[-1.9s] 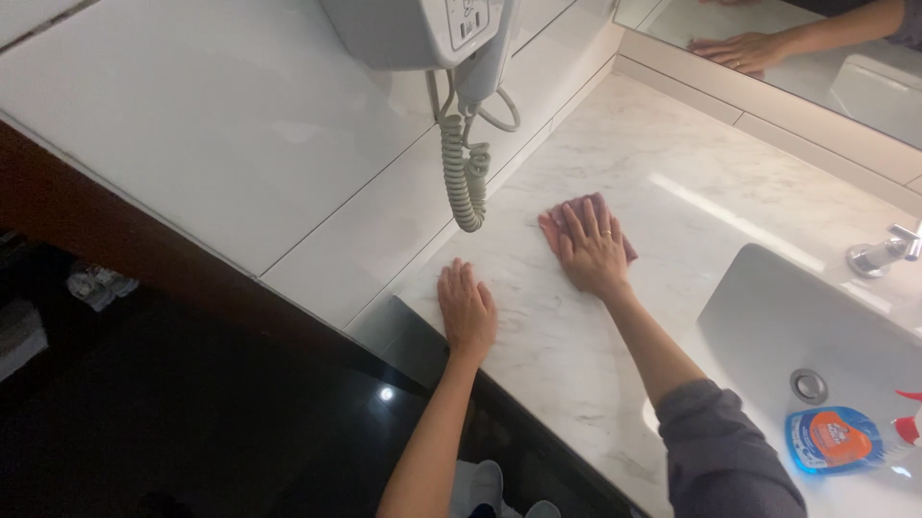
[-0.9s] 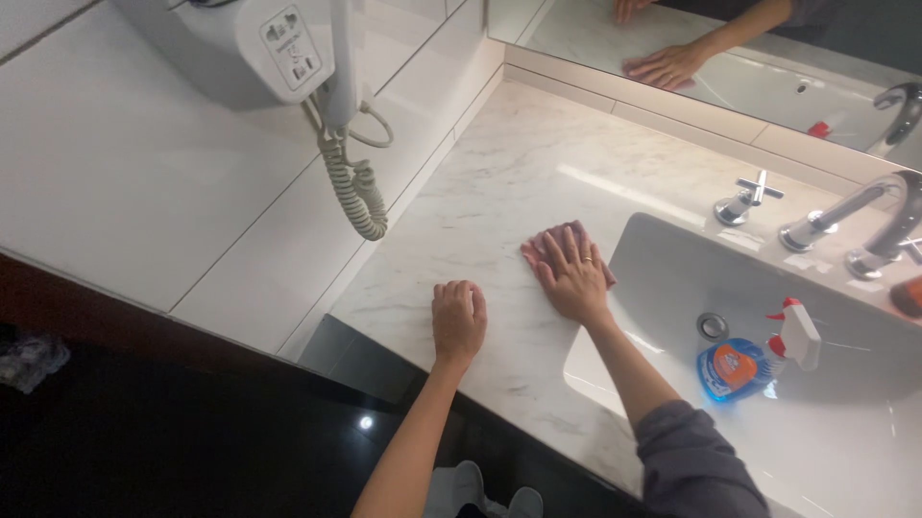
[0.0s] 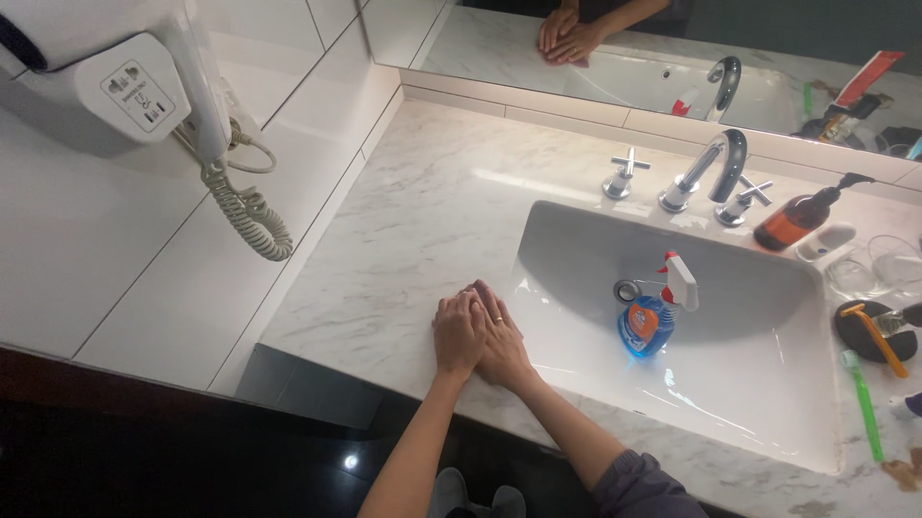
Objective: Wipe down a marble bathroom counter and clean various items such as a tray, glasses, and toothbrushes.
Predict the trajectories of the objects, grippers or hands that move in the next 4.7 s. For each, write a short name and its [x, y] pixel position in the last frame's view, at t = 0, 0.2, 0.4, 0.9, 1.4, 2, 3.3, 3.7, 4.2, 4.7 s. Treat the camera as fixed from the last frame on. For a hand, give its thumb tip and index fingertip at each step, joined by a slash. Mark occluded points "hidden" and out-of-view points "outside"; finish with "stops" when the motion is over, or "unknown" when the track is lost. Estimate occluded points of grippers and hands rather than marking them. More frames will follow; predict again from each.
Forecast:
pink cleaning cloth: [477, 307] [481, 277] [489, 251] [515, 183] [563, 169] [586, 166] [605, 181] stops
left hand: [476, 303]/[474, 297] [484, 287]/[479, 277] [490, 261]/[488, 258] [502, 209]/[499, 205] [526, 197]/[529, 183] [577, 201]/[585, 191] outside outside/[921, 332] outside/[909, 295] outside/[920, 283]
right hand: [460, 337]/[460, 295] [469, 312]/[466, 267] [474, 279]/[476, 241] [501, 192]/[511, 168] [547, 177]/[560, 154] [588, 200]/[596, 186] outside outside outside outside

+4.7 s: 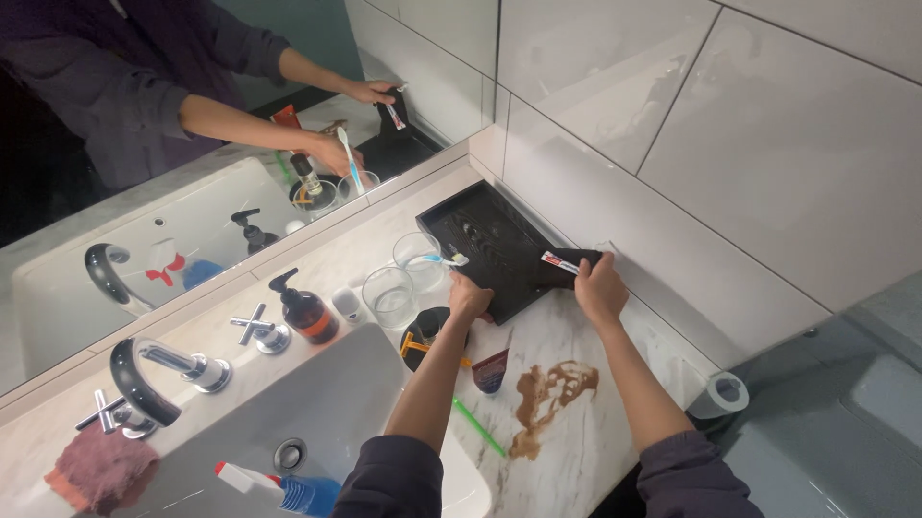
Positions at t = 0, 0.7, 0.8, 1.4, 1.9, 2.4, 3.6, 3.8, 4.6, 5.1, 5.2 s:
black rectangular tray: [490, 248] [499, 250] [505, 251] [530, 224] [519, 196] [394, 259] outside outside outside outside outside
black pouch with mini toothpaste tube: [566, 266] [615, 303] stops
left hand: [489, 292]/[460, 279] [492, 287]/[455, 271] [495, 288]/[459, 274] [511, 292]/[494, 271] [496, 278]/[471, 250] [331, 285]/[328, 283] outside outside outside outside outside
right hand: [582, 261]/[601, 259] [569, 276]/[582, 283] [563, 266]/[561, 288] [564, 272]/[583, 250] [574, 279]/[590, 249] [445, 314]/[458, 297] outside outside outside outside outside

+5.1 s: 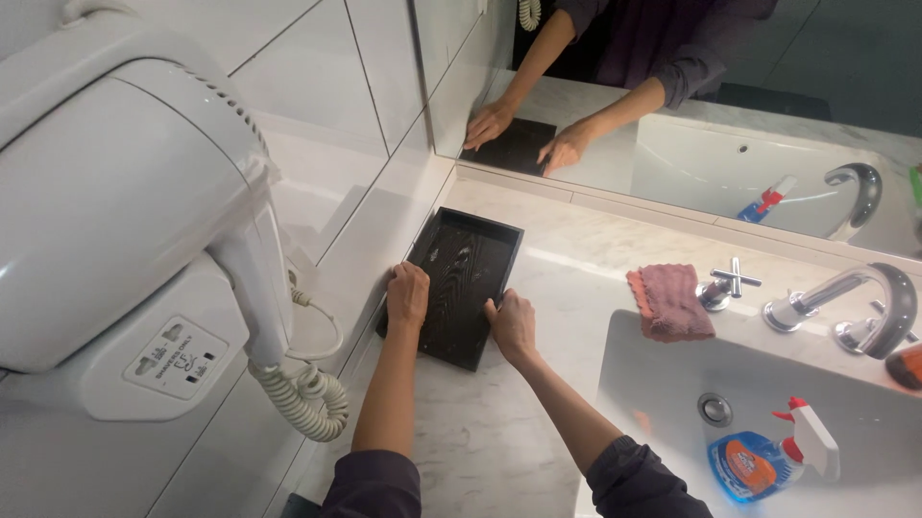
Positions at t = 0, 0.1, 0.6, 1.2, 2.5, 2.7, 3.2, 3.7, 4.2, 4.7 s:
left hand: [411, 281]/[408, 274] [410, 285]/[409, 281] [458, 278]/[458, 283] [766, 365]/[750, 368] outside outside outside outside outside outside
right hand: [488, 298]/[502, 308] [487, 299]/[502, 308] [522, 311]/[526, 309] [772, 379]/[763, 378] outside outside outside outside outside outside

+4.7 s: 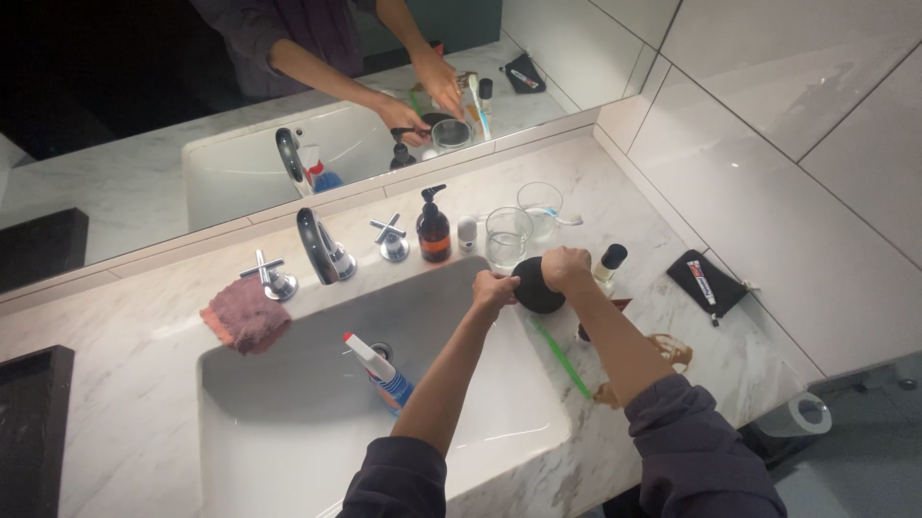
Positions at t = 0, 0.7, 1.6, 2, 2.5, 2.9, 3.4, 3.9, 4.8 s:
round black coaster: [537, 285] [385, 309] [80, 382] [35, 374] [38, 372] [41, 373] [14, 382] stops
left hand: [516, 280]/[512, 281] [363, 293]/[367, 301] [65, 397]/[60, 389] [45, 392]/[31, 385] [46, 390]/[25, 386] [66, 393]/[35, 386] [80, 354]/[81, 347] [284, 291]/[290, 283] [501, 252]/[504, 257]
right hand: [559, 273]/[556, 269] [415, 285]/[428, 306] [112, 355]/[131, 346] [79, 368]/[82, 343] [79, 365]/[76, 347] [96, 375]/[84, 353] [110, 352]/[96, 345] [296, 297]/[301, 297] [516, 283]/[551, 248]

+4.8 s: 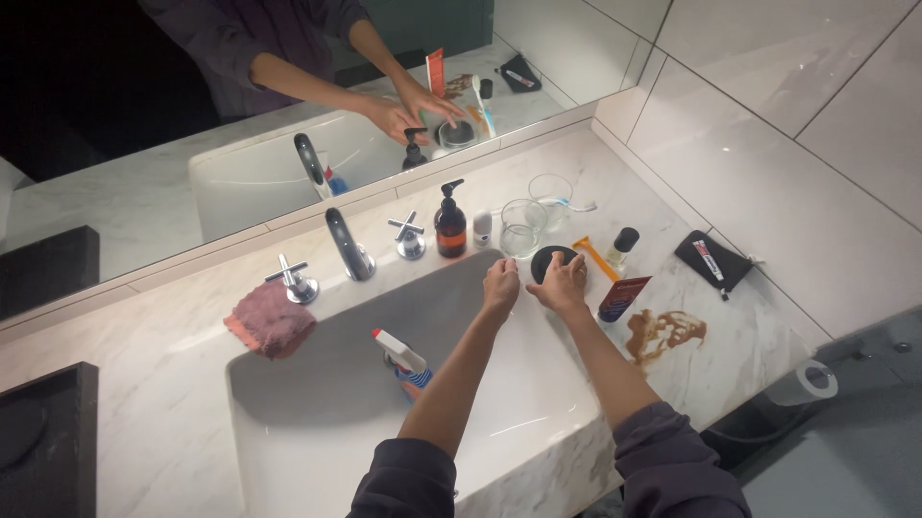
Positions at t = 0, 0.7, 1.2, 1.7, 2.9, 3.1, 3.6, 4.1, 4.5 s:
round black coaster: [26, 427] [26, 427] [26, 427] [26, 427] [26, 427] [26, 427] [7, 419] [27, 413] [19, 434]
round black coaster: [555, 266] [545, 263] [489, 279] [365, 320] [25, 477] [24, 478] [15, 489] [27, 483] outside
left hand: [511, 257]/[513, 262] [520, 261]/[524, 266] [472, 267]/[468, 265] [349, 292]/[350, 302] [112, 463]/[4, 465] [107, 463]/outside [105, 472]/outside [109, 473]/[4, 475] [95, 425]/[30, 416]
right hand: [527, 288]/[560, 250] [524, 283]/[567, 248] [485, 284]/[520, 256] [387, 285]/[399, 293] [88, 416]/[94, 390] [69, 415]/[65, 380] [31, 447]/[30, 380] [59, 439]/[58, 374] [114, 393]/[111, 361]

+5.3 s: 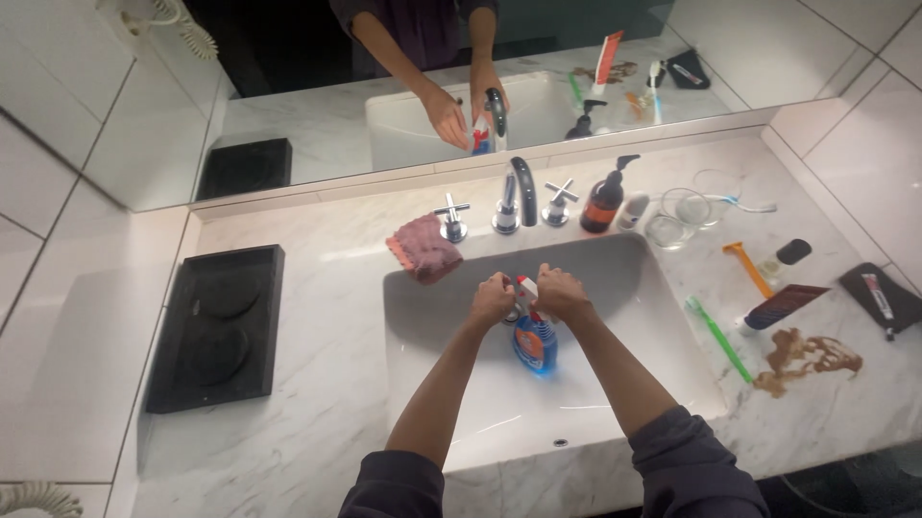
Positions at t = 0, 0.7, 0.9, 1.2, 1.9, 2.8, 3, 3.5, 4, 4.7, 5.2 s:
blue cleaner spray bottle: [533, 334] [635, 273] [670, 258] [709, 253] [735, 246] stops
clear drinking glass: [673, 220] [673, 220] [673, 220] [673, 220] [665, 216] [545, 280] [523, 283] [523, 282] [530, 280] [529, 296] [527, 295]
left hand: [510, 286]/[507, 281] [597, 263]/[597, 257] [629, 256]/[625, 247] [661, 262]/[649, 241] [659, 242]/[663, 233] [542, 285]/[537, 287] [522, 288]/[516, 293] [520, 284]/[515, 290] [522, 280]/[518, 288] [507, 280]/[510, 276] [499, 282]/[514, 285]
right hand: [530, 307]/[545, 280] [650, 236]/[662, 229] [698, 219]/[708, 214] [745, 198]/[751, 201] [737, 196]/[746, 178] [540, 208]/[562, 187] [527, 202]/[556, 196] [540, 197]/[550, 194] [544, 201]/[543, 194] [501, 266]/[515, 284] [509, 298]/[510, 303]

